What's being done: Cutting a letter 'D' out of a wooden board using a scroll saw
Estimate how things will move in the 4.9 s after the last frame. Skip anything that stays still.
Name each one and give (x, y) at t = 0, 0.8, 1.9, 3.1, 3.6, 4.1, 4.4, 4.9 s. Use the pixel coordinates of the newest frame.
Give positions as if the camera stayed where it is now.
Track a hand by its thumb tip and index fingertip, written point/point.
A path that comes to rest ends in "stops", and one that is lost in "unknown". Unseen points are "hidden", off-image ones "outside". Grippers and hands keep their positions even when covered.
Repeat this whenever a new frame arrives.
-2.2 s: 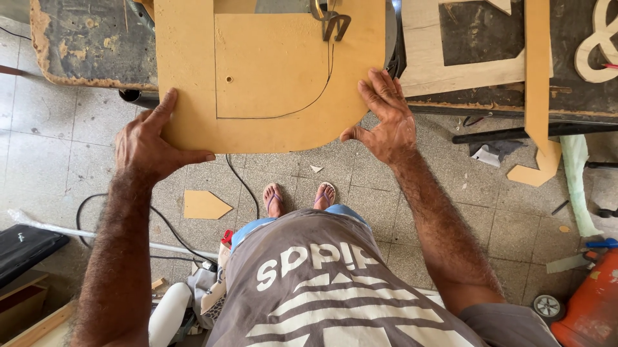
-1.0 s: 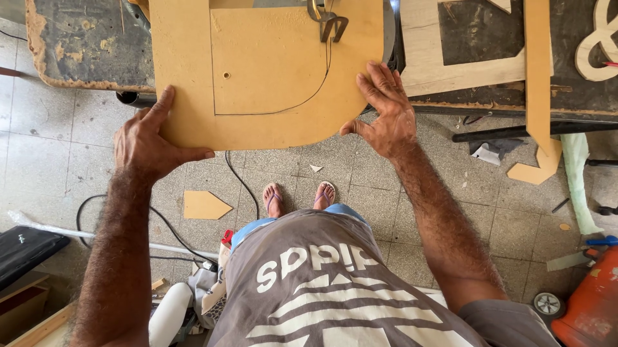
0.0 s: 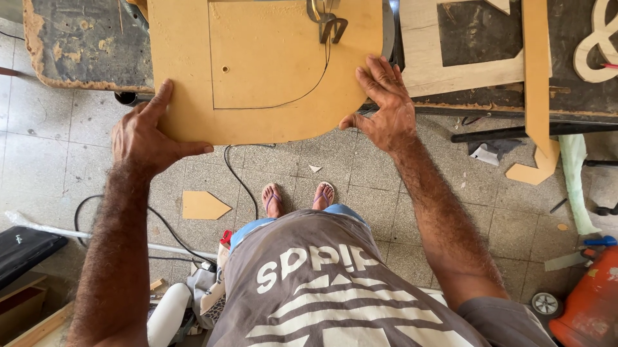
tan wooden letter D board: (262, 53) (261, 48) (260, 42) (260, 37) stops
left hand: (207, 150)/(164, 79) (206, 145)/(165, 74) (205, 135)/(164, 65) (206, 128)/(162, 58) (206, 127)/(162, 58) (209, 126)/(162, 58) (211, 125)/(162, 57) (216, 128)/(166, 64)
right hand: (338, 126)/(359, 68) (338, 119)/(359, 63) (336, 112)/(358, 55) (336, 103)/(357, 45) (337, 101)/(358, 41) (338, 98)/(358, 37) (341, 97)/(358, 35) (344, 92)/(358, 30)

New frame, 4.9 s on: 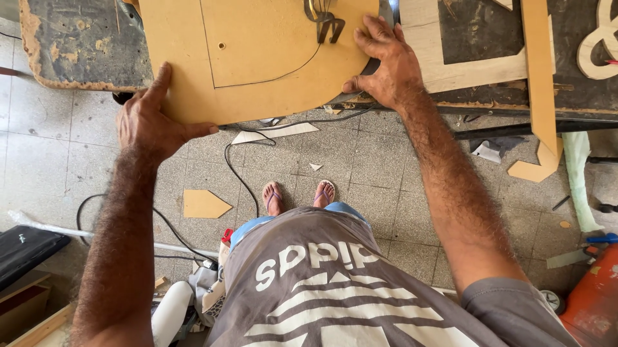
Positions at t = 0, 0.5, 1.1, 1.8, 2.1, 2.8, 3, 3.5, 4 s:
tan wooden letter D board: (257, 34) (256, 34) (255, 38) (256, 42) (255, 43) stops
left hand: (214, 129)/(163, 64) (220, 133)/(166, 69) (230, 138)/(172, 82) (237, 142)/(175, 88) (242, 146)/(178, 94) (248, 149)/(183, 101) (250, 150)/(185, 103) (256, 154)/(192, 110) (260, 151)/(194, 110)
right hand: (343, 91)/(357, 28) (346, 88)/(358, 24) (352, 83)/(358, 18) (331, 96)/(352, 66) (336, 90)/(354, 62) (342, 83)/(355, 55) (344, 83)/(355, 51) (350, 77)/(358, 44) (349, 74)/(358, 41)

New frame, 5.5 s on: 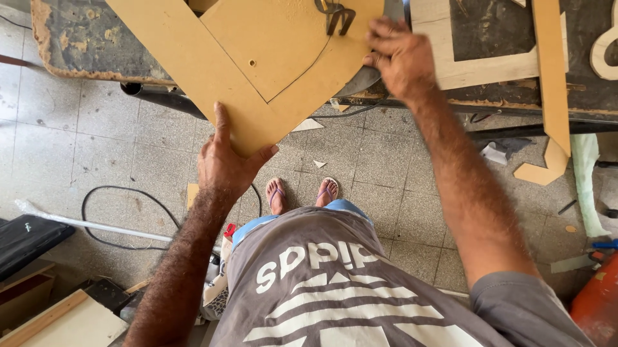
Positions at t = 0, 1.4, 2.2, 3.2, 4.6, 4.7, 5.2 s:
left hand: (275, 147)/(215, 103) (212, 149)/(225, 110) (246, 115)/(254, 78) (253, 121)/(266, 80) (261, 113)/(269, 78) stops
right hand: (364, 56)/(363, 38) (356, 69)/(365, 47) (360, 62)/(367, 41) (365, 48)/(369, 27) (352, 76)/(359, 51) (353, 74)/(360, 50) (354, 71)/(361, 46)

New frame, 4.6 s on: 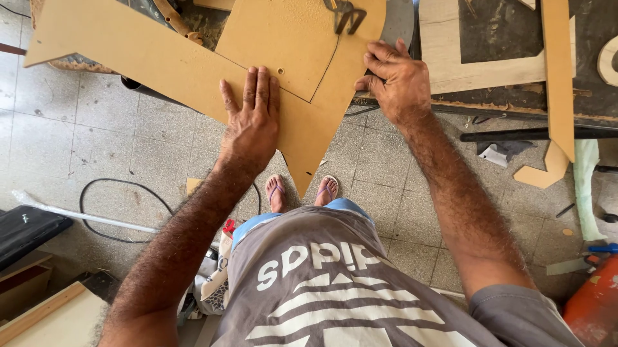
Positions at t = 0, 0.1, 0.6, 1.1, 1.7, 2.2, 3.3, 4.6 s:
left hand: (265, 114)/(274, 79) (265, 114)/(275, 79) (269, 115)/(276, 79) (267, 119)/(281, 80) (272, 118)/(282, 79) (267, 132)/(283, 83) (273, 128)/(286, 80) (281, 124)/(290, 77)
right hand: (358, 78)/(366, 53) (359, 76)/(367, 51) (360, 73)/(368, 48) (363, 69)/(368, 48) (368, 71)/(368, 57) (311, 189)/(333, 130) (323, 184)/(336, 123) (336, 178)/(342, 115)

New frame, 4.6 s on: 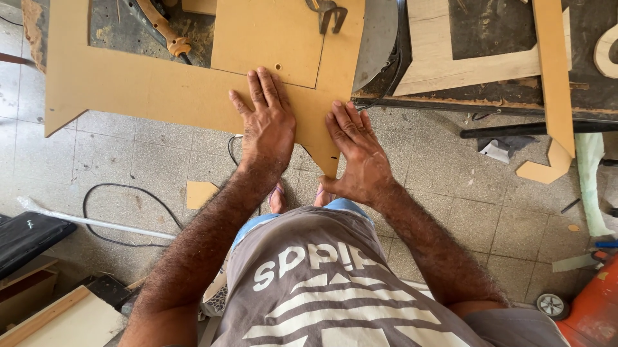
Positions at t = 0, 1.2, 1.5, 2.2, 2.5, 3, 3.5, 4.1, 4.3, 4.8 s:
tan wooden letter D board: (246, 40) (248, 40) (247, 39) (247, 37) (247, 36) (247, 34) (247, 34) (247, 30) stops
left hand: (269, 126)/(276, 79) (276, 121)/(280, 76) (279, 108)/(279, 72) (281, 104)/(279, 69) (281, 103)/(279, 67) (280, 102)/(279, 65) (277, 106)/(282, 63) (302, 126)/(280, 62) (304, 125)/(280, 60) (306, 121)/(280, 58)
right hand: (325, 179)/(328, 116) (336, 172)/(335, 107) (331, 171)/(333, 105) (334, 166)/(334, 100) (336, 164)/(335, 98) (337, 161)/(336, 95) (337, 153)/(338, 91) (319, 141)/(335, 88) (320, 141)/(337, 86) (322, 135)/(337, 83)

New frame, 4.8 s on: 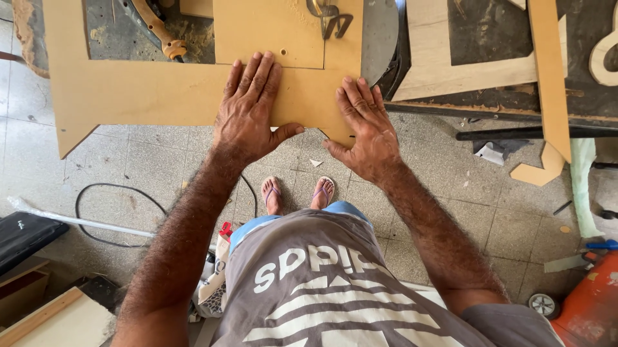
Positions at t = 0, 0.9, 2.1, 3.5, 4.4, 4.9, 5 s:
tan wooden letter D board: (245, 32) (230, 14) (239, 7) outside outside outside outside
left hand: (305, 128)/(280, 64) (314, 120)/(280, 57) (312, 115)/(283, 53) (313, 107)/(284, 45) (314, 101)/(284, 39) (313, 98)/(284, 33) (313, 97)/(284, 32)
right hand: (322, 141)/(337, 89) (326, 127)/(339, 77) (323, 116)/(350, 72) (323, 108)/(351, 65) (324, 103)/(353, 56) (322, 98)/(351, 53) (322, 98)/(351, 53)

